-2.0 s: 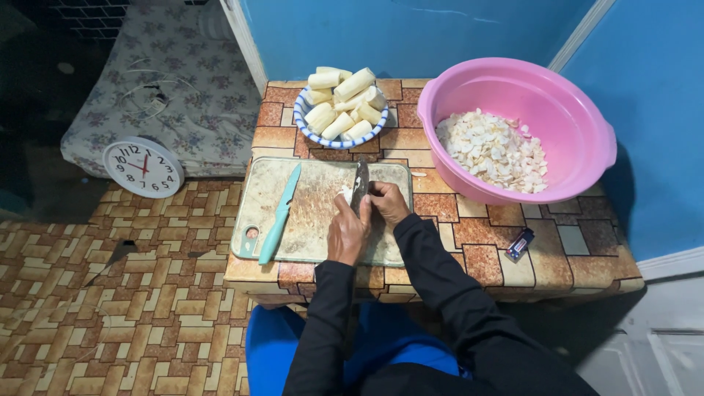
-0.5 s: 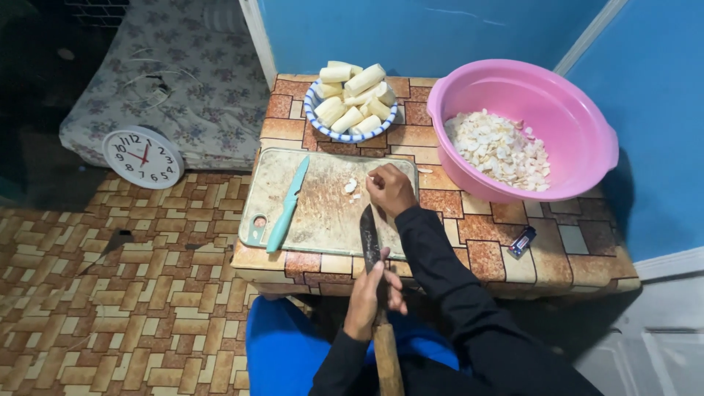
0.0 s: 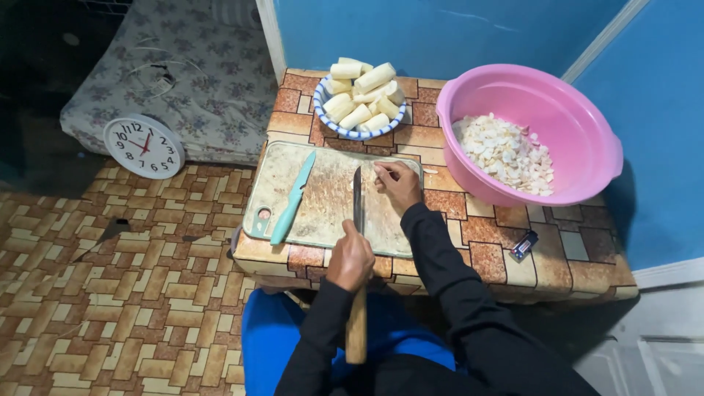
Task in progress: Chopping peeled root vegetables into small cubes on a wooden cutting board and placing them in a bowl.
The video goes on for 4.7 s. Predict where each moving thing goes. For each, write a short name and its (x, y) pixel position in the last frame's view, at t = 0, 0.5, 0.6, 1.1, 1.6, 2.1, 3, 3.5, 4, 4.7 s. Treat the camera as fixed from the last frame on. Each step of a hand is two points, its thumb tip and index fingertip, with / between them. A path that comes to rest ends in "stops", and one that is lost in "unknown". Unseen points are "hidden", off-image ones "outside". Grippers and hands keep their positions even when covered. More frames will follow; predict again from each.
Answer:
large knife with wooden handle: (356, 260) (360, 252) (359, 253) (363, 249) (357, 247) (360, 247) (361, 244) (363, 233) (359, 247) (364, 234)
left hand: (364, 240)/(356, 231) (371, 235)/(365, 227) (373, 240)/(367, 230) (370, 239)/(366, 226) (366, 232)/(361, 223) (372, 234)/(365, 224) (372, 235)/(365, 219) (375, 224)/(366, 211) (374, 238)/(366, 225) (375, 226)/(367, 211)

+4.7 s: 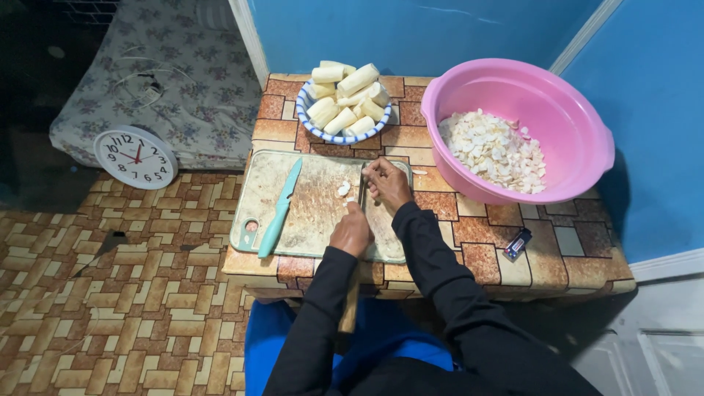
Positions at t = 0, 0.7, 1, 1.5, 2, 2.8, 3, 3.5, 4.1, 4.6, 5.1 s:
large knife with wooden handle: (355, 241) (351, 257) (352, 255) (356, 241) (357, 240) (353, 260) (354, 262) (352, 261) (355, 260) (359, 245) (359, 245)
left hand: (367, 232)/(358, 217) (362, 240)/(356, 232) (365, 244)/(357, 230) (367, 231)/(358, 218) (368, 230)/(359, 215) (364, 248)/(355, 235) (363, 247)/(357, 236) (362, 247)/(355, 235) (364, 249)/(358, 235) (365, 228)/(361, 222) (366, 231)/(360, 223)

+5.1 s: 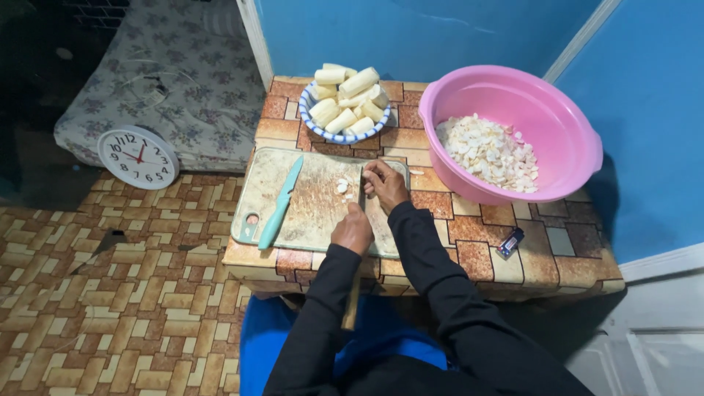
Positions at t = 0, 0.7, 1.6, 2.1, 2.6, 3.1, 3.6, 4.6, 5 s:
large knife with wooden handle: (356, 241) (353, 252) (353, 259) (343, 254) (347, 254) (351, 248) (351, 247) (352, 249) (354, 239)
small peeled cassava piece: (365, 180) (367, 181) (375, 169) (364, 180) stops
left hand: (364, 227)/(358, 219) (360, 238)/(356, 229) (364, 247)/(356, 233) (350, 241)/(346, 231) (354, 241)/(351, 231) (358, 234)/(354, 226) (357, 234)/(353, 225) (358, 232)/(356, 225) (359, 217)/(359, 214)
right hand: (366, 172)/(365, 170) (367, 171)/(364, 169) (376, 162)/(377, 161) (366, 172)/(364, 169) stops

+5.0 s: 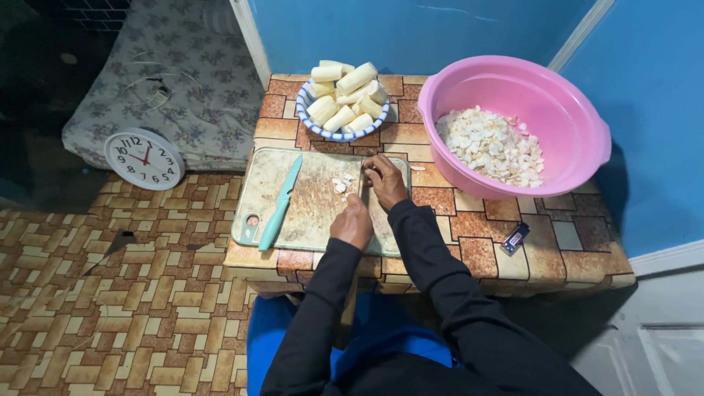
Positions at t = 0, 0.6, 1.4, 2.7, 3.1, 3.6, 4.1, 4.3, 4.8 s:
large knife with wooden handle: (354, 236) (355, 240) (350, 250) (356, 240) (356, 236) (350, 251) (346, 256) (350, 255) (344, 258)
left hand: (359, 213)/(359, 211) (358, 217)/(357, 214) (357, 235)/(352, 226) (360, 218)/(358, 216) (359, 212)/(357, 210) (355, 235)/(352, 228) (353, 241)/(347, 232) (357, 239)/(350, 228) (356, 247)/(344, 234)

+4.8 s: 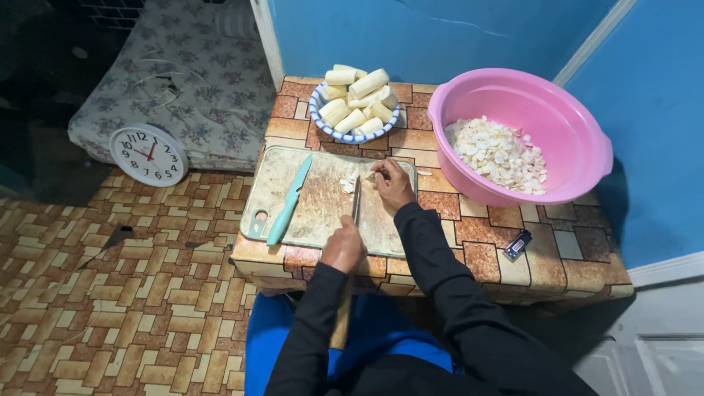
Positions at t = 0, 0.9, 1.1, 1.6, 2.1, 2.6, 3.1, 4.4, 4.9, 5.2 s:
large knife with wooden handle: (349, 256) (334, 235) stops
handful of thin cassava slices: (348, 184) (347, 184) (350, 189) (354, 191) (370, 175) (513, 137) hidden hidden hidden hidden
left hand: (361, 246)/(350, 232) (334, 209)/(336, 213) (336, 211)/(337, 214) (339, 212)/(339, 216) (339, 212)/(339, 215) (339, 214)/(337, 215) stops
right hand: (377, 173)/(373, 170) (349, 185)/(339, 168) (350, 199)/(342, 183) (350, 197)/(347, 193) (364, 173)/(362, 168) (503, 129)/(510, 134) (514, 130)/(513, 118) (360, 200)/(362, 199) (362, 202)/(365, 200) (356, 207)/(359, 201)

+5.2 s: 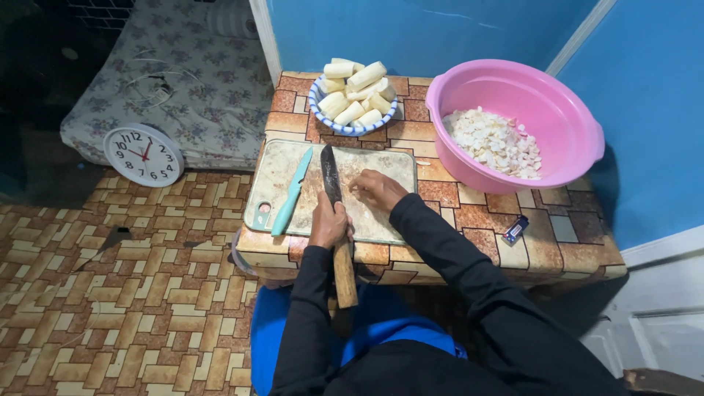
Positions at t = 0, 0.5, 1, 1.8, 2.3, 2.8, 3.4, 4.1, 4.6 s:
right hand: (354, 196)/(357, 191) (355, 196)/(359, 192) (392, 155)/(390, 155) (492, 125)/(494, 127) (396, 189)/(392, 183) (384, 194)/(386, 192) (472, 126)/(475, 124) (396, 169)/(393, 164) (372, 181)/(372, 172)

